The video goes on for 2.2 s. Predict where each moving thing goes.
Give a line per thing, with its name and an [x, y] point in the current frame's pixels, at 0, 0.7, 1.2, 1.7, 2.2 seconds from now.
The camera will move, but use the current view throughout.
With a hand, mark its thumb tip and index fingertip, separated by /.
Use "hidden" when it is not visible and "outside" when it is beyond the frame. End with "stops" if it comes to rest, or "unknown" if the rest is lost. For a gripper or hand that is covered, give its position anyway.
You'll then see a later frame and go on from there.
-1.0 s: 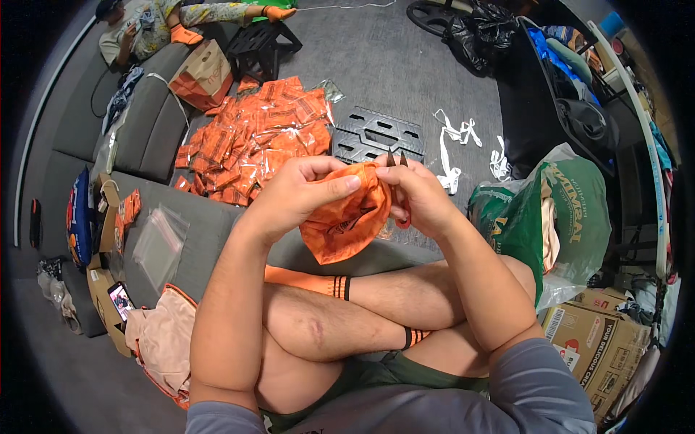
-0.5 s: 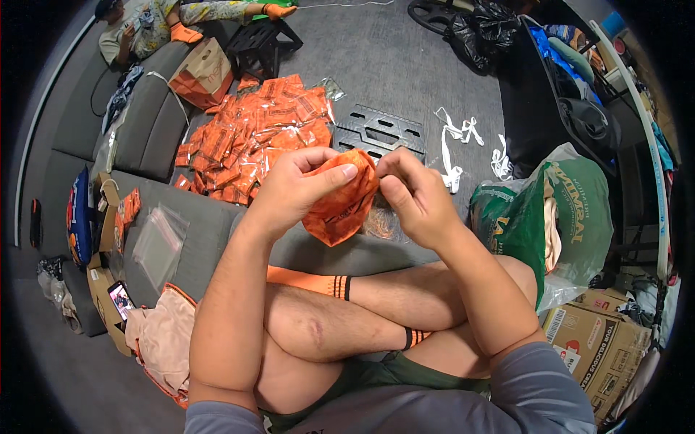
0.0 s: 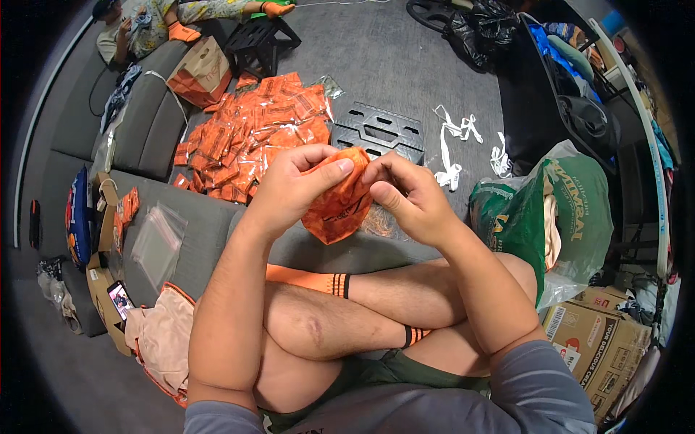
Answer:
right hand: [373, 187]/[371, 181] [378, 192]/[369, 190] [362, 207]/[365, 198] stops

